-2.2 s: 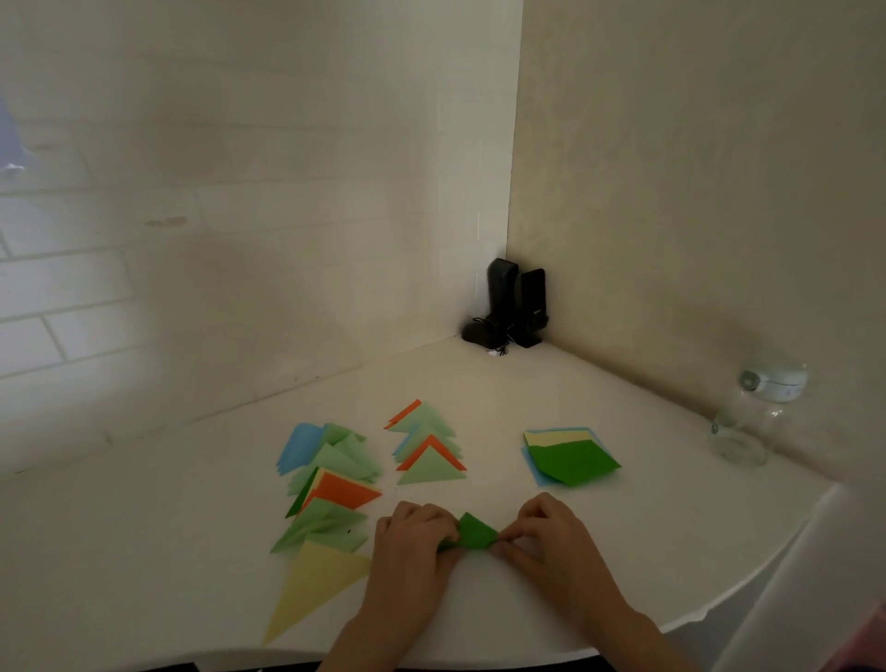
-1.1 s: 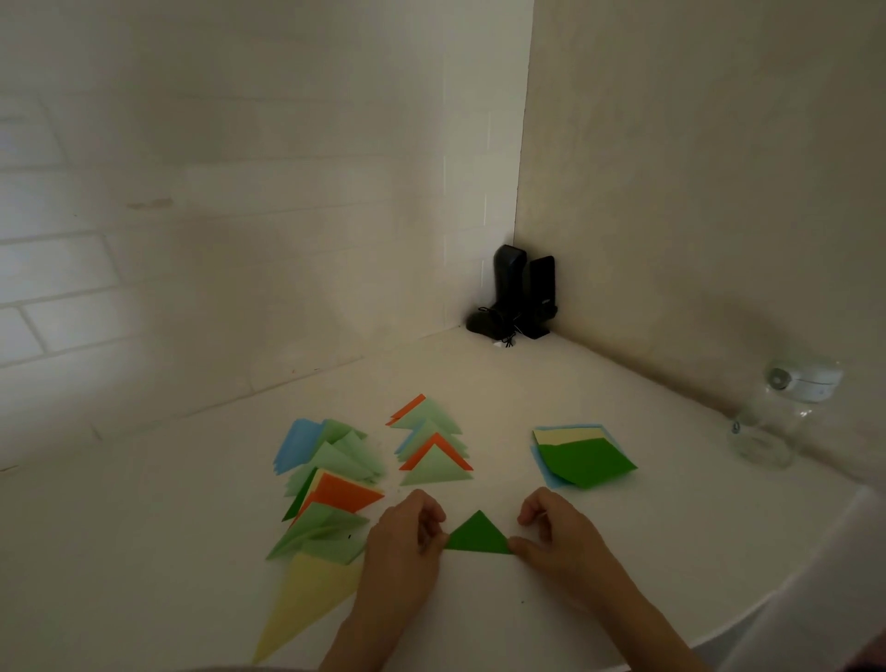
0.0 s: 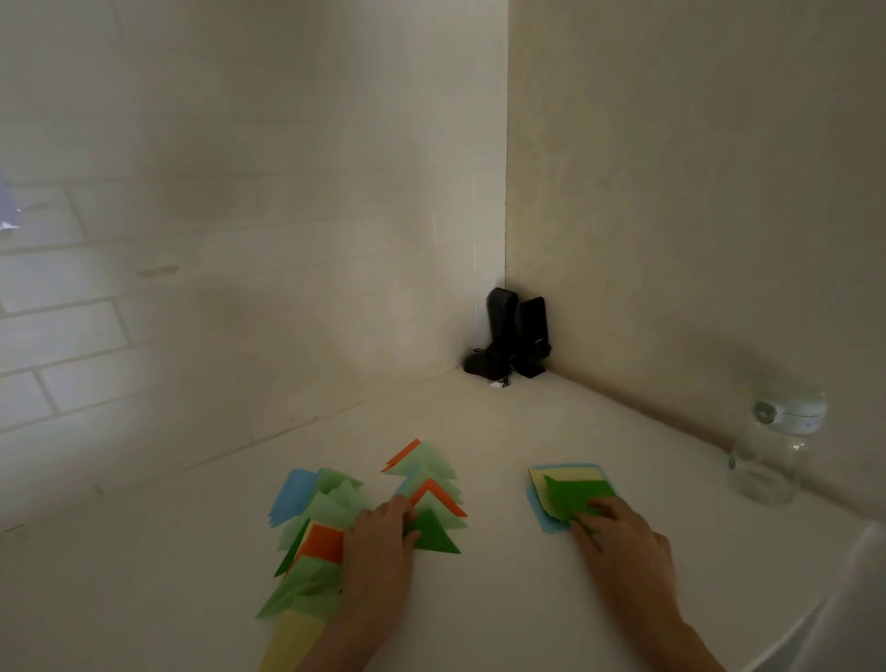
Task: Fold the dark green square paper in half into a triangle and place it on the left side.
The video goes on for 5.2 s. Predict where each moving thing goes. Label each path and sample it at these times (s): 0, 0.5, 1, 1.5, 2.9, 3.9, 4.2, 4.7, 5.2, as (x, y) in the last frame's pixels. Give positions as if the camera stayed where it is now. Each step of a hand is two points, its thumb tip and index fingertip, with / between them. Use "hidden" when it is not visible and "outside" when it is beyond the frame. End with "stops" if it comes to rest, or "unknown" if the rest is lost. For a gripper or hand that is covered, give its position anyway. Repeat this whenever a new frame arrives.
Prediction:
dark green paper: (579, 496) (557, 510) (492, 579) (489, 571) (492, 589) (493, 586) (489, 593) (485, 612) (479, 603)
left hand: (420, 521)/(417, 514) (446, 542)/(445, 517) (479, 625)/(474, 597) (482, 613)/(469, 607) (481, 608)/(476, 609) (475, 590)/(462, 574) (459, 578)/(491, 573) (515, 636)/(483, 619) (464, 604)/(455, 605)
right hand: (574, 525)/(569, 522) (577, 529)/(575, 527) (488, 627)/(495, 625) (481, 616)/(495, 608) (508, 618)/(517, 609) (505, 613)/(506, 573) (538, 601)/(512, 561) (503, 604)/(493, 591) (504, 614)/(511, 607)

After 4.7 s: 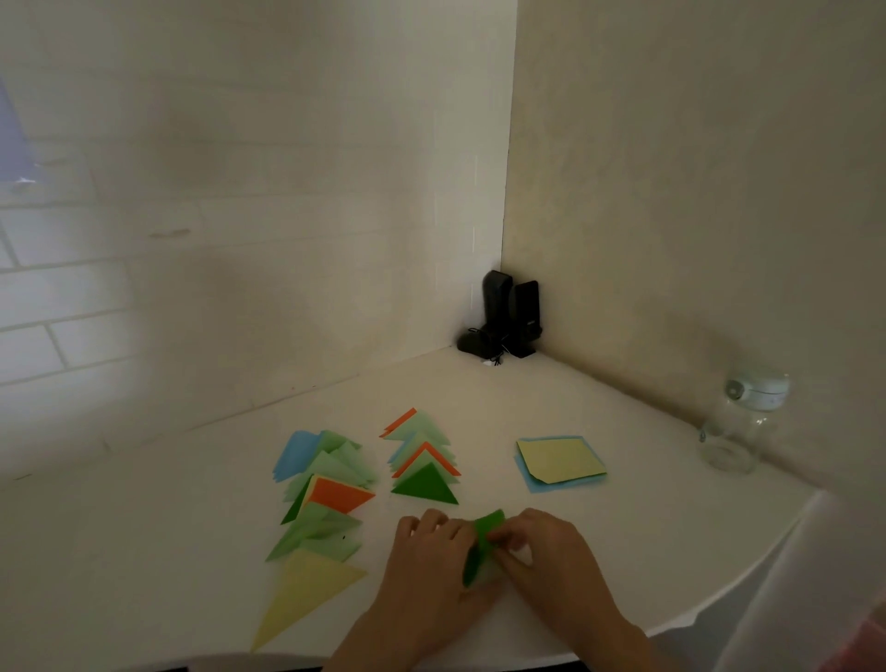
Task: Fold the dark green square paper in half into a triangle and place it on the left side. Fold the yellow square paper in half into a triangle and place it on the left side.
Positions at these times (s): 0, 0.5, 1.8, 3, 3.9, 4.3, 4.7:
dark green paper: (482, 543) (476, 536) (484, 539) (438, 484) (432, 498) stops
yellow paper: (561, 460) (561, 460) (561, 460) (553, 452) (543, 491) (507, 530) (506, 524)
left hand: (504, 573)/(475, 562) (458, 548)/(449, 550) (476, 560)/(463, 531) (422, 497)/(417, 476) (480, 535)/(485, 509) (496, 572)/(496, 555) (496, 570)/(488, 561)
right hand: (493, 548)/(484, 538) (494, 556)/(499, 554) (506, 548)/(512, 543) (546, 484)/(540, 485) (536, 501)/(539, 499) (501, 578)/(508, 574) (502, 574)/(496, 552)

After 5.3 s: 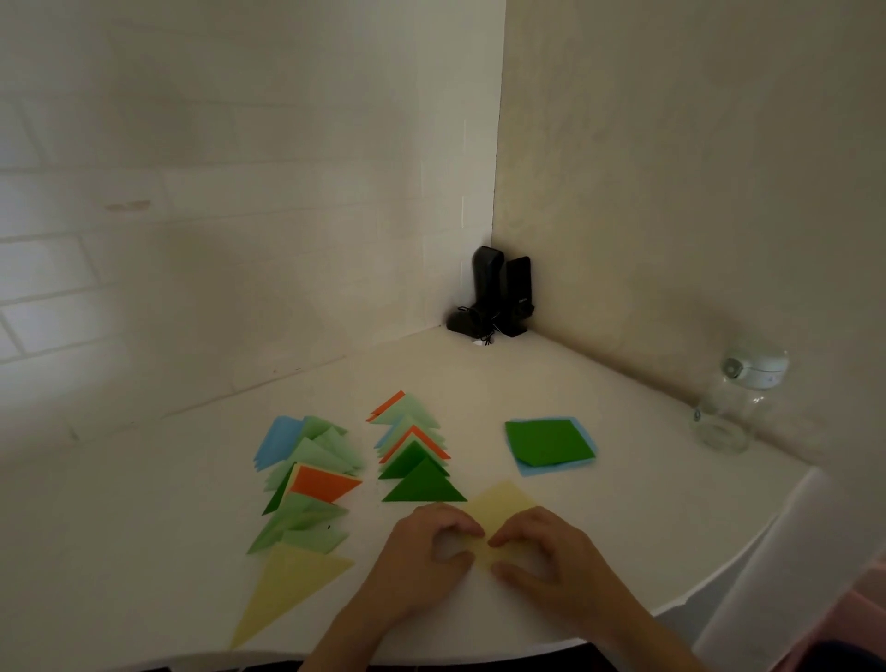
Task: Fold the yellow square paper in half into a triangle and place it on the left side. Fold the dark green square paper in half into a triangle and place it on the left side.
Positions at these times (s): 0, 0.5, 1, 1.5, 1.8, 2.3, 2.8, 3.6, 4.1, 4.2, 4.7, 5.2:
yellow paper: (498, 515) (496, 524) (500, 527) (496, 523) (497, 524) (507, 537) (499, 543) (472, 526) (471, 535) (471, 537) (480, 537) (424, 502)
left hand: (469, 556)/(485, 531) (468, 545)/(477, 547) (484, 545)/(485, 546) (486, 544)/(477, 528) (465, 549)/(474, 535) (488, 557)/(479, 576) (474, 573)/(474, 581) (465, 541)/(444, 552) (426, 538)/(436, 537) (421, 540)/(445, 524) (479, 541)/(468, 509) (410, 496)/(411, 483)
right hand: (495, 569)/(491, 549) (512, 545)/(511, 542) (511, 567)/(520, 557) (508, 555)/(529, 551) (519, 555)/(516, 525) (550, 562)/(520, 541) (520, 565)/(510, 536) (479, 531)/(520, 535) (516, 541)/(530, 530) (516, 540)/(527, 533) (512, 537)/(527, 533) (535, 465)/(544, 449)

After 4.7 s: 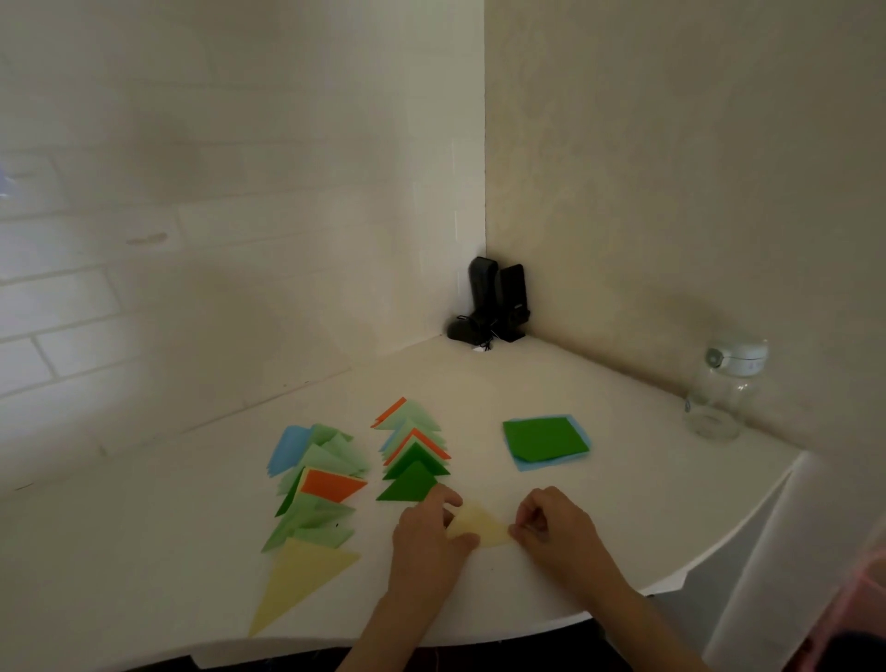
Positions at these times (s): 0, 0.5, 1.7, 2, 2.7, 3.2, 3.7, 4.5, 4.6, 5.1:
yellow paper: (476, 527) (424, 498) (415, 483) stops
dark green paper: (544, 439) (534, 436) (524, 460) (518, 507) (511, 505) stops
left hand: (477, 532)/(466, 502) (413, 493)/(413, 480) (450, 521)/(457, 509) (482, 549)/(490, 514) (506, 540)/(496, 538) (500, 543)/(496, 537) (474, 554)/(497, 524) (507, 538)/(499, 536) (505, 535)/(492, 534) (509, 522)/(485, 519)
right hand: (510, 528)/(522, 522) (531, 460)/(540, 446) (525, 471)/(529, 468) (501, 542)/(503, 545) (507, 546)/(517, 547) (510, 554)/(511, 522) (505, 550)/(515, 546) (536, 545)/(540, 546) (536, 542)/(542, 545) (517, 539)/(549, 538)

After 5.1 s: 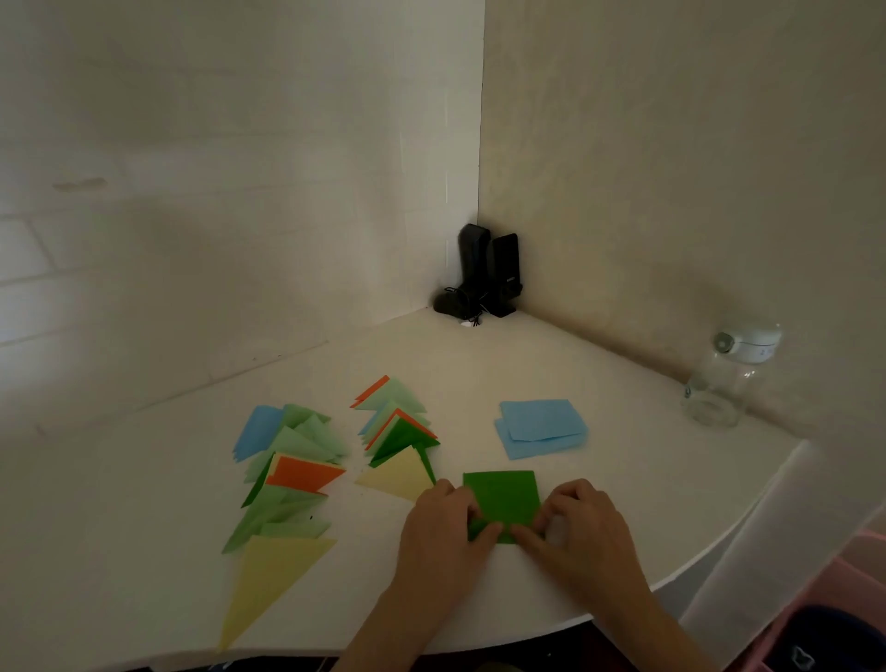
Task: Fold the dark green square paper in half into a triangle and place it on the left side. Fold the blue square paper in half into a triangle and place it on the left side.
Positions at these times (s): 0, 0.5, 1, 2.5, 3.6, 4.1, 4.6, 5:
dark green paper: (503, 504) (503, 507) (516, 518) (472, 515) (461, 496) (414, 496) (422, 469) (409, 470)
blue paper: (541, 418) (541, 418) (541, 418) (541, 418) (541, 418) (534, 419) (530, 421) (517, 491)
left hand: (501, 516)/(475, 513) (466, 524)/(481, 527) (524, 562)/(501, 528) (451, 520)/(446, 508) (440, 491)/(439, 479) (401, 487)/(398, 467) (420, 478)/(422, 472) (484, 544)/(490, 512)
right hand: (508, 534)/(543, 535) (515, 535)/(511, 499) (529, 544)/(503, 519) (480, 518)/(523, 505) (529, 494)/(538, 493) (515, 442)/(541, 411) (534, 437)/(533, 432) (510, 521)/(512, 523)

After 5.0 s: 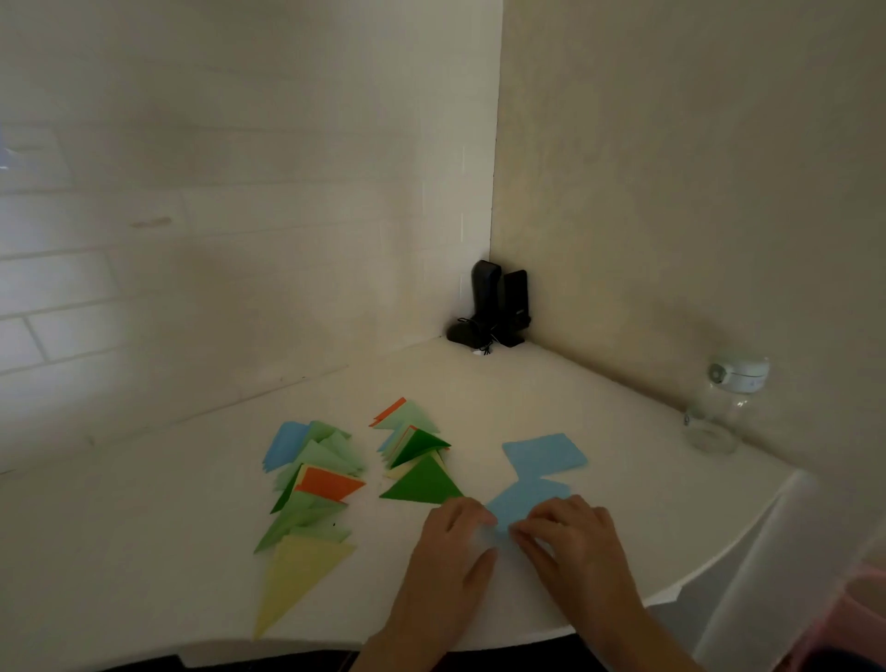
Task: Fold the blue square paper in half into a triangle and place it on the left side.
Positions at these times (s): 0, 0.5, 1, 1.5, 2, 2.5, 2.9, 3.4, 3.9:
blue paper: (525, 502) (518, 516) (516, 512) (516, 513) (514, 521) (514, 515) (513, 512) (513, 518) (512, 524)
left hand: (494, 550)/(500, 521) (504, 554)/(497, 552) (511, 549)/(497, 541) (479, 553)/(500, 532) (500, 546)/(503, 549) (502, 529)/(500, 527) (513, 531)/(500, 515) (485, 533)/(490, 522) (487, 518)/(497, 532)
right hand: (518, 531)/(521, 534) (524, 553)/(528, 556) (515, 557)/(525, 534) (517, 554)/(513, 550) (535, 550)/(534, 541) (529, 539)/(541, 550) (518, 539)/(541, 543) (533, 543)/(523, 523) (534, 513)/(528, 504)

